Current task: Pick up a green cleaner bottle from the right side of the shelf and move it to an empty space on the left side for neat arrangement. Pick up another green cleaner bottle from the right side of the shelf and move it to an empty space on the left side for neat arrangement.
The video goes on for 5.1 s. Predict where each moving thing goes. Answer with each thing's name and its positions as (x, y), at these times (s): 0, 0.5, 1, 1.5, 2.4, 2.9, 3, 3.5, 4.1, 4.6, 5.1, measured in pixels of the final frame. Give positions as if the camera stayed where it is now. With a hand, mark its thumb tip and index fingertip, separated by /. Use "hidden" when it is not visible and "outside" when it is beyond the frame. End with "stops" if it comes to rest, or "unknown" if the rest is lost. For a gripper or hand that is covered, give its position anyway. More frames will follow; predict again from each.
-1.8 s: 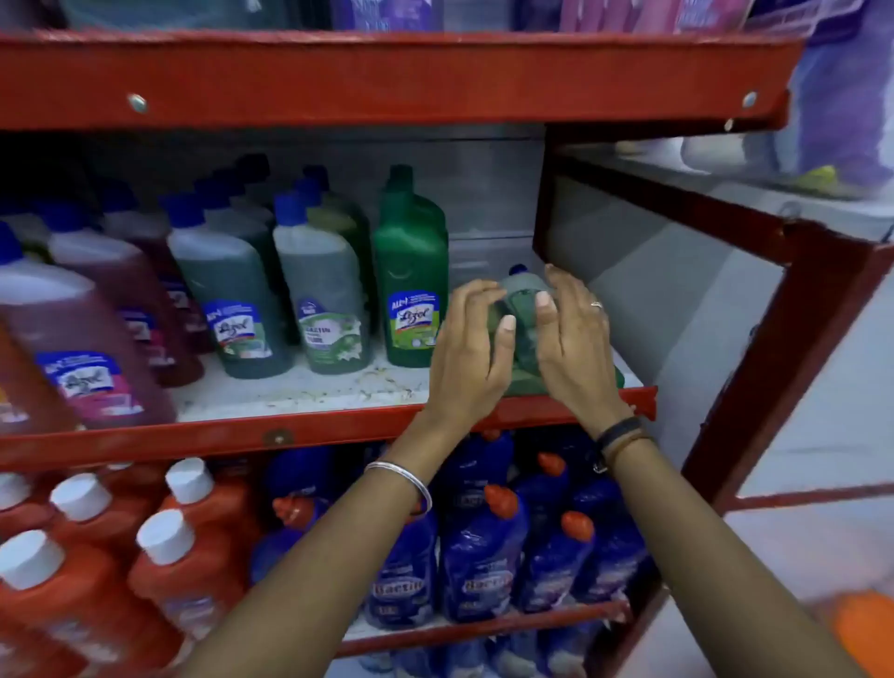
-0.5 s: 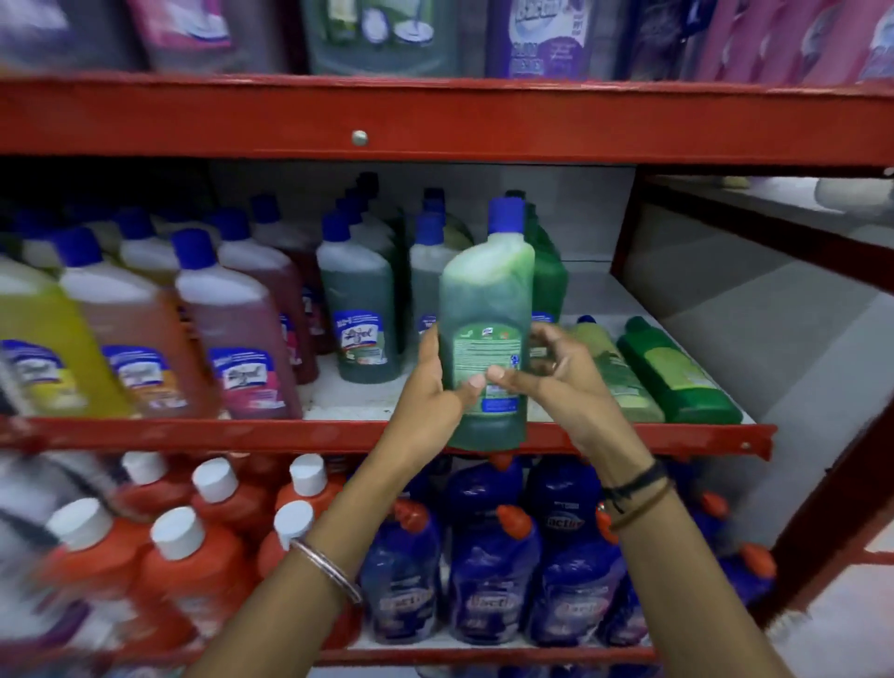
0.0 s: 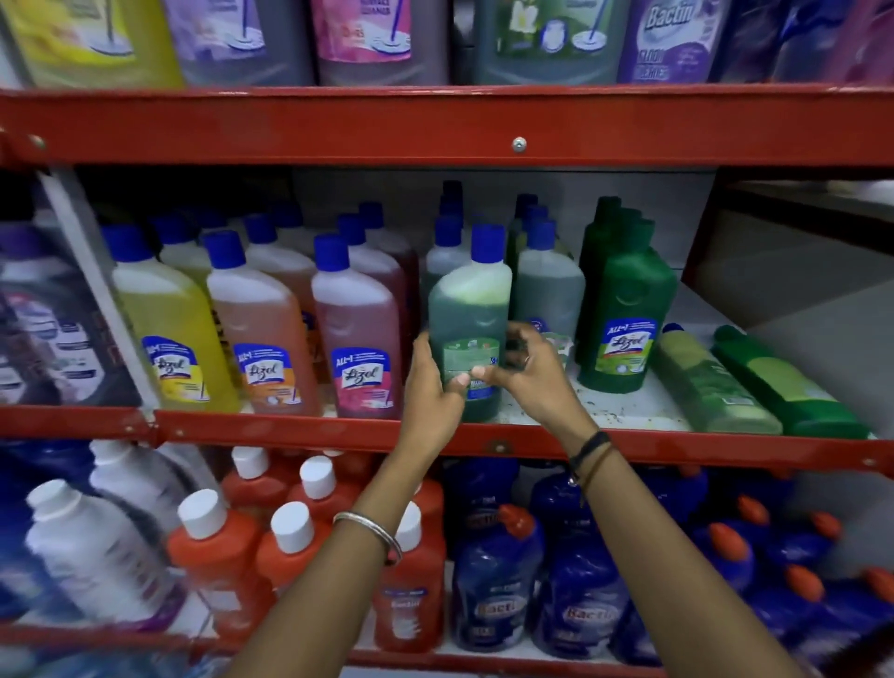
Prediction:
light green Bactin bottle with blue cap: (711, 384) (711, 384) (711, 384) (711, 384) (701, 380) (698, 334) (667, 330) (548, 336) (561, 330) (547, 333) (548, 329)
left hand: (466, 380)/(442, 327) (463, 385)/(442, 359) (457, 381)/(423, 328) (473, 379)/(440, 332) (746, 352)/(682, 368) (695, 386)/(678, 345) (660, 386)/(646, 342) (550, 391)/(523, 349) (524, 404)/(543, 358) (544, 397)/(522, 325) (576, 382)/(566, 332)
right hand: (473, 371)/(491, 331) (437, 348)/(469, 329) (466, 353)/(474, 338) (487, 359)/(493, 346) (743, 364)/(751, 390) (716, 366)/(720, 334) (685, 367)/(691, 330) (556, 377)/(573, 342) (542, 343)/(561, 331) (582, 337)/(572, 315) (628, 335)/(627, 323)

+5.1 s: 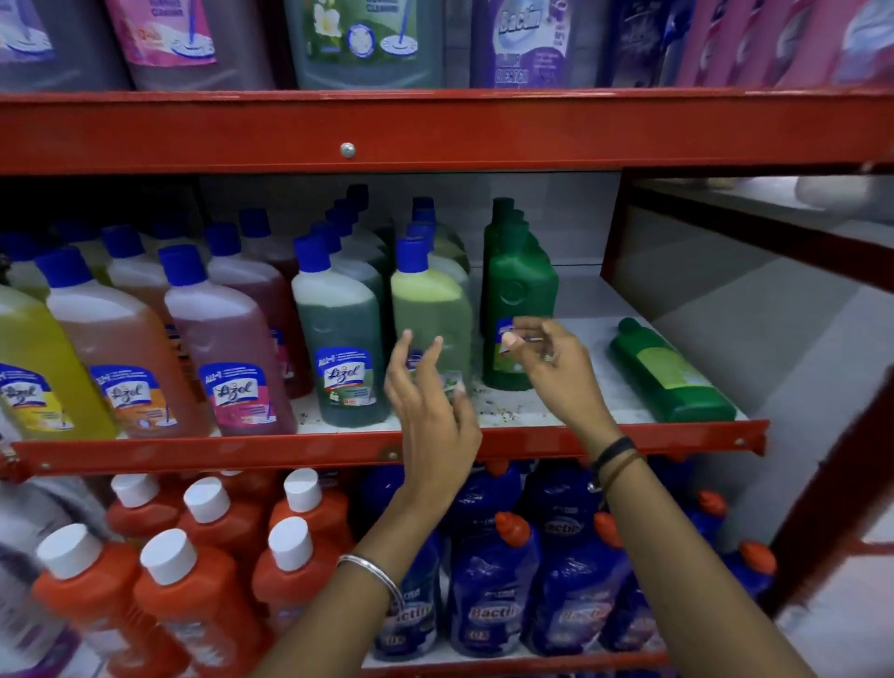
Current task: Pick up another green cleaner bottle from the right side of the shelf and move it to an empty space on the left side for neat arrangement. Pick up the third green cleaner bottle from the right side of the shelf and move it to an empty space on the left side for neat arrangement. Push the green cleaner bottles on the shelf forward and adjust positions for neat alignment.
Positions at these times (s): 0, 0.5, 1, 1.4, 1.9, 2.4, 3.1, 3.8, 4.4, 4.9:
dark green Lizol bottle with green cap: (670, 373) (660, 371) (639, 331) (528, 335) (529, 329) (531, 332) (534, 337) stops
left hand: (453, 385)/(439, 335) (677, 372)/(636, 373) (645, 380)/(597, 324) (523, 396)/(505, 360) (532, 404)/(501, 371) (514, 404)/(489, 347) (514, 427)/(493, 345) (417, 369)/(391, 332) (387, 396)/(385, 348) (307, 368)/(301, 341)
right hand: (506, 335)/(509, 322) (673, 366)/(684, 385) (651, 365)/(652, 339) (537, 386)/(548, 347) (495, 358)/(542, 340) (547, 347)/(546, 326) (571, 346)/(544, 356) (471, 366)/(477, 342) (469, 388)/(474, 356) (342, 359)/(390, 348)

